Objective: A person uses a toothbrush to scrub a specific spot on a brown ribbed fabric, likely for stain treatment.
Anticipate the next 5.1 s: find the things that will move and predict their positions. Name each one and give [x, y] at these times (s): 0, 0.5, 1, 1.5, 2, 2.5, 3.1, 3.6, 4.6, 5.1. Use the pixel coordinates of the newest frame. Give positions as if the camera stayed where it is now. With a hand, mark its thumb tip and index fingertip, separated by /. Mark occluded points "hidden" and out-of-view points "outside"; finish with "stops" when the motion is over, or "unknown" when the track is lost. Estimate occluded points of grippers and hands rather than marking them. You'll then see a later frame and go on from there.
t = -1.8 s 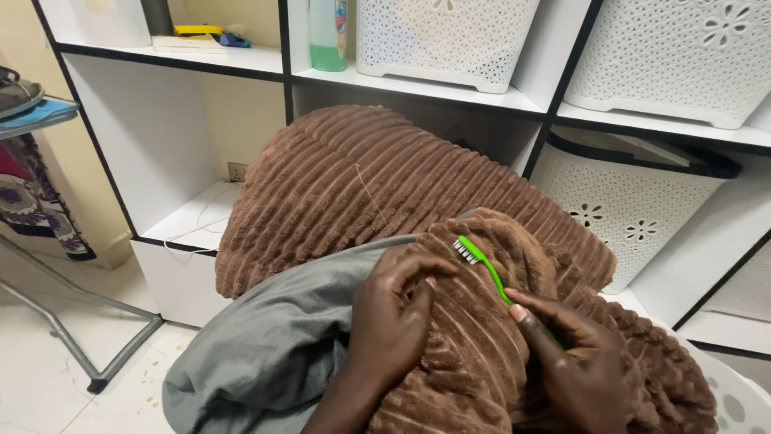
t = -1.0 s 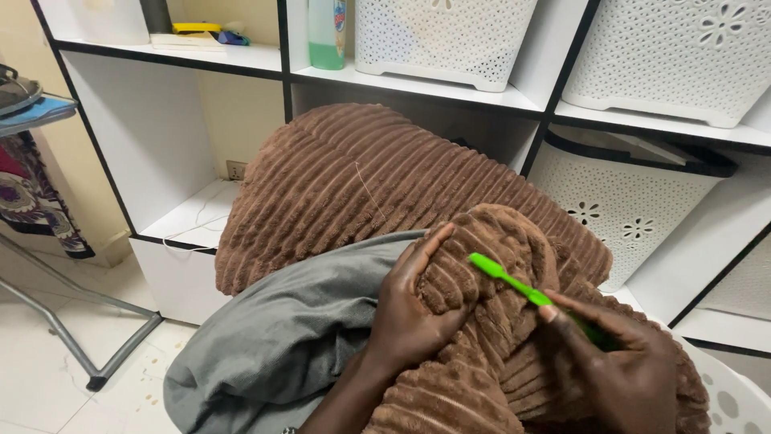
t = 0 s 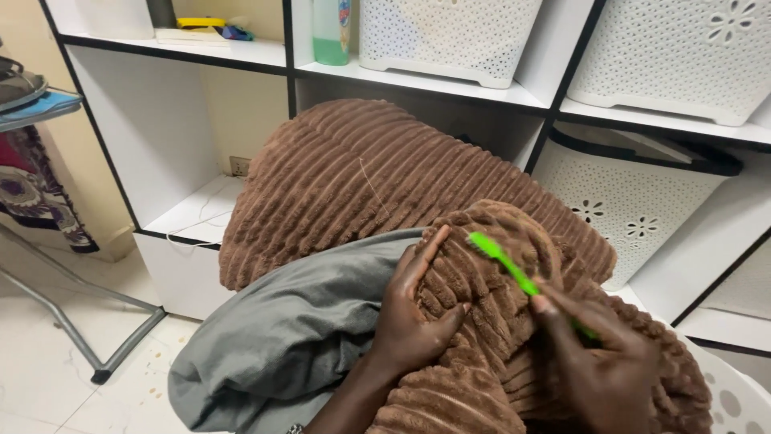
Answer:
green toothbrush: [530, 287] [521, 284] [551, 282] [505, 292] [508, 312] [530, 309] [574, 284] [548, 291] [511, 303] [534, 296]
left hand: [467, 302]/[445, 225] [456, 301]/[444, 230] [460, 300]/[448, 233] [489, 305]/[438, 236] [498, 327]/[433, 234] [474, 307]/[475, 244] [453, 296]/[456, 227] [462, 279]/[458, 233] [466, 296]/[451, 251] [472, 301]/[444, 249]
right hand: [549, 306]/[553, 282] [536, 308]/[538, 285] [560, 307]/[564, 283] [521, 317]/[516, 294] [523, 326]/[522, 301] [541, 326]/[539, 298] [574, 307]/[581, 280] [553, 316]/[557, 289] [520, 327]/[521, 299] [542, 321]/[542, 299]

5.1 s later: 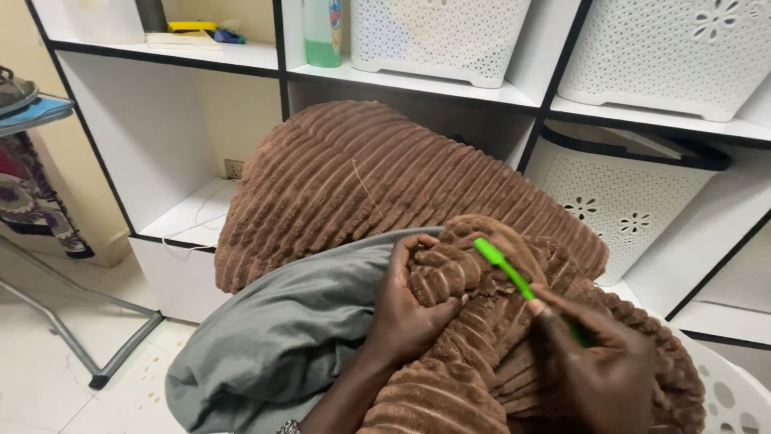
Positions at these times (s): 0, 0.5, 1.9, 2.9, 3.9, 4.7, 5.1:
green toothbrush: [529, 292] [490, 303] [534, 286] [534, 295] [534, 291] [512, 250] [498, 251]
brown ribbed plush fabric: [490, 338] [483, 336] [496, 340] [502, 345] [484, 337] [483, 351] [460, 356]
left hand: [468, 298]/[439, 246] [441, 280]/[430, 265] [478, 307]/[462, 276] [484, 312]/[481, 293] [444, 236]/[454, 264] [471, 308]/[457, 270] [379, 369]/[395, 336]
right hand: [537, 317]/[538, 295] [500, 327]/[501, 301] [541, 307]/[544, 289] [546, 318]/[544, 301] [551, 316]/[544, 293] [495, 271]/[505, 252] [487, 282]/[489, 260]

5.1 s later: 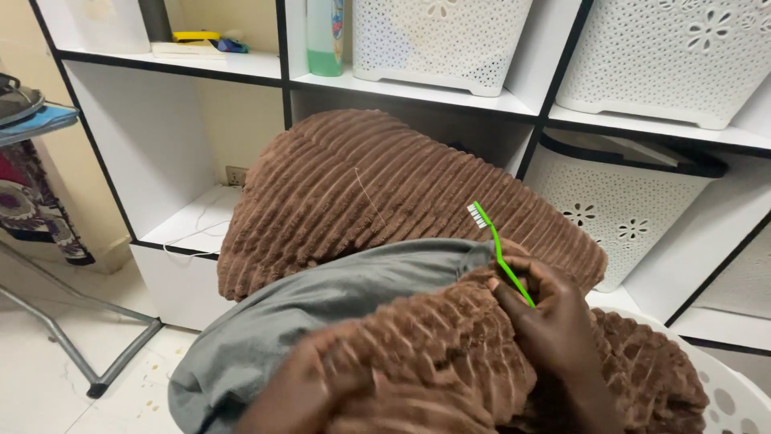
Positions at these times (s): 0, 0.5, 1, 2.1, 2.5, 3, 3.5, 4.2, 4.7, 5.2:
green toothbrush: [500, 256] [593, 252] [516, 250] [515, 309] [518, 285] [545, 279] [516, 302] [536, 308] [539, 304] [574, 295]
brown ribbed plush fabric: [464, 359] [498, 339] [484, 341] [491, 341] [496, 339] [495, 342] [493, 343] [497, 343] [498, 344] [503, 341]
left hand: [385, 372]/[399, 340] [450, 273]/[470, 254] [424, 291]/[438, 270] [440, 279]/[450, 256] [445, 284]/[451, 238] [447, 290]/[452, 237] [445, 289]/[443, 240] [444, 287]/[442, 240] [482, 303]/[465, 258] [465, 297]/[456, 250]
right hand: [489, 286]/[491, 264] [580, 285]/[574, 264] [510, 270]/[511, 245] [533, 331]/[527, 295] [536, 334]/[527, 279] [546, 318]/[549, 276] [533, 329]/[532, 295] [552, 327]/[555, 309] [558, 318]/[553, 308] [573, 328]/[582, 287]

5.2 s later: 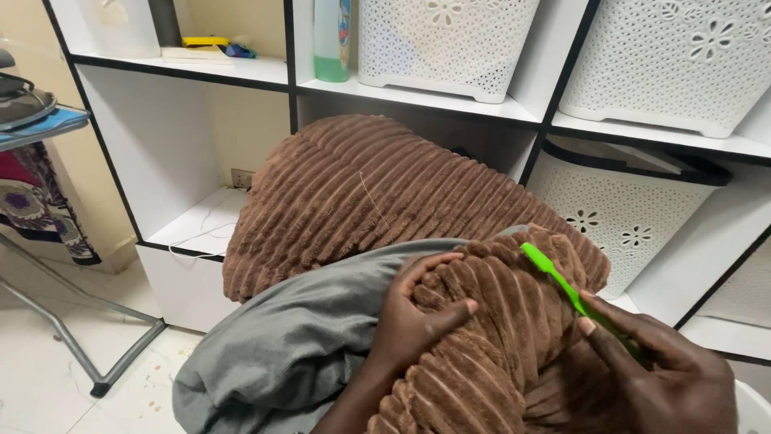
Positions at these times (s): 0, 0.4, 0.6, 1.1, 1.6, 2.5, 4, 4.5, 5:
green toothbrush: [576, 299] [531, 314] [553, 325] [561, 310] [596, 301] [590, 298] [548, 327] [592, 310] [563, 331]
brown ribbed plush fabric: [506, 344] [504, 362] [507, 358] [498, 346] [499, 345] [501, 345] [494, 342] stops
left hand: [469, 300]/[460, 254] [521, 329]/[473, 250] [507, 341]/[463, 259] [464, 272]/[478, 272] [453, 272]/[460, 258] [477, 312]/[452, 240] [451, 285]/[468, 258] [471, 311]/[468, 257] [467, 309]/[465, 259]
right hand: [575, 332]/[584, 292] [545, 331]/[538, 298] [559, 346]/[558, 312] [566, 337]/[570, 300] [595, 317]/[610, 296] [582, 320]/[591, 304] [559, 329]/[544, 308] [593, 315]/[577, 297] [579, 330]/[565, 317]

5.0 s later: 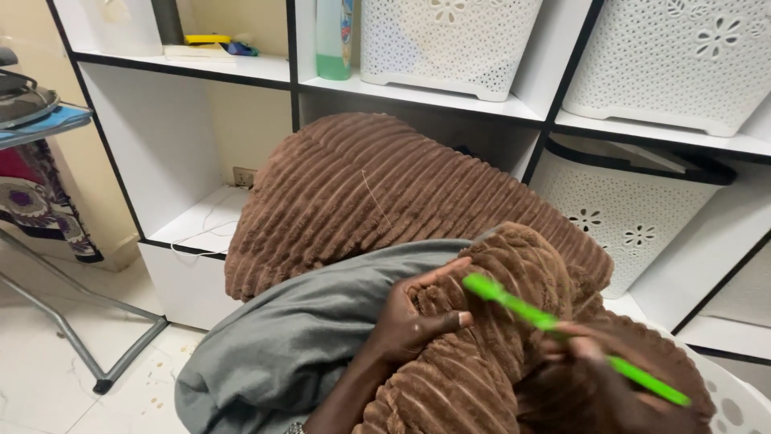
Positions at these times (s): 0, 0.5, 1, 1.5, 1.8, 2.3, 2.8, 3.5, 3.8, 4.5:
green toothbrush: [569, 336] [575, 329] [628, 315] [624, 324] [582, 315] [628, 330] [585, 340] [629, 321] [570, 321] [538, 335]
left hand: [470, 313]/[468, 261] [481, 321]/[474, 265] [467, 307]/[466, 257] [460, 312]/[459, 254] [456, 316]/[455, 249] [448, 312]/[451, 252] [434, 307]/[446, 251] [439, 318]/[446, 241] [447, 318]/[450, 241] [448, 319]/[450, 240]
right hand: [585, 336]/[570, 322] [584, 334]/[565, 324] [631, 317]/[617, 306] [628, 325]/[617, 312] [588, 319]/[572, 305] [632, 330]/[619, 321] [592, 348]/[581, 337] [628, 318]/[617, 308] [579, 325]/[569, 314] [559, 331]/[544, 320]

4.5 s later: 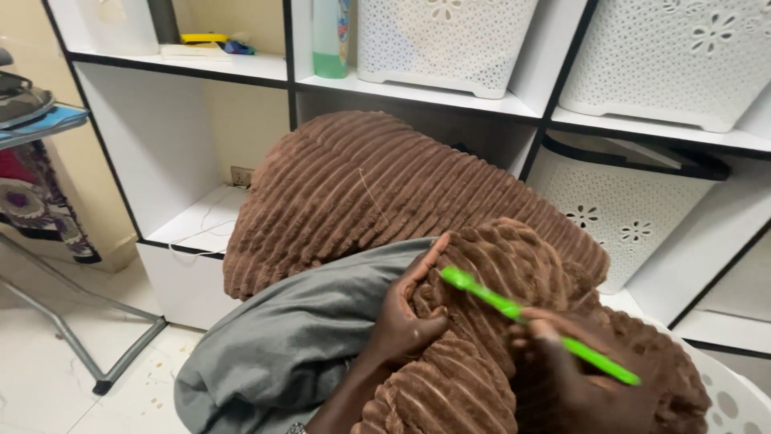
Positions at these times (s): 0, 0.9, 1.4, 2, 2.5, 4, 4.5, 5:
green toothbrush: [535, 323] [536, 330] [548, 327] [592, 321] [592, 316] [572, 323] [547, 331] [574, 329]
left hand: [447, 309]/[449, 232] [442, 302]/[444, 236] [440, 305]/[443, 239] [443, 280]/[452, 250] [438, 309]/[454, 244] [465, 307]/[469, 249] [463, 299]/[467, 250] [455, 304]/[471, 258]
right hand: [555, 319]/[541, 308] [559, 329]/[543, 321] [557, 336]/[545, 323] [603, 309]/[597, 300] [588, 309]/[576, 299] [566, 320]/[563, 302] [557, 334]/[550, 317] [578, 335]/[572, 323]

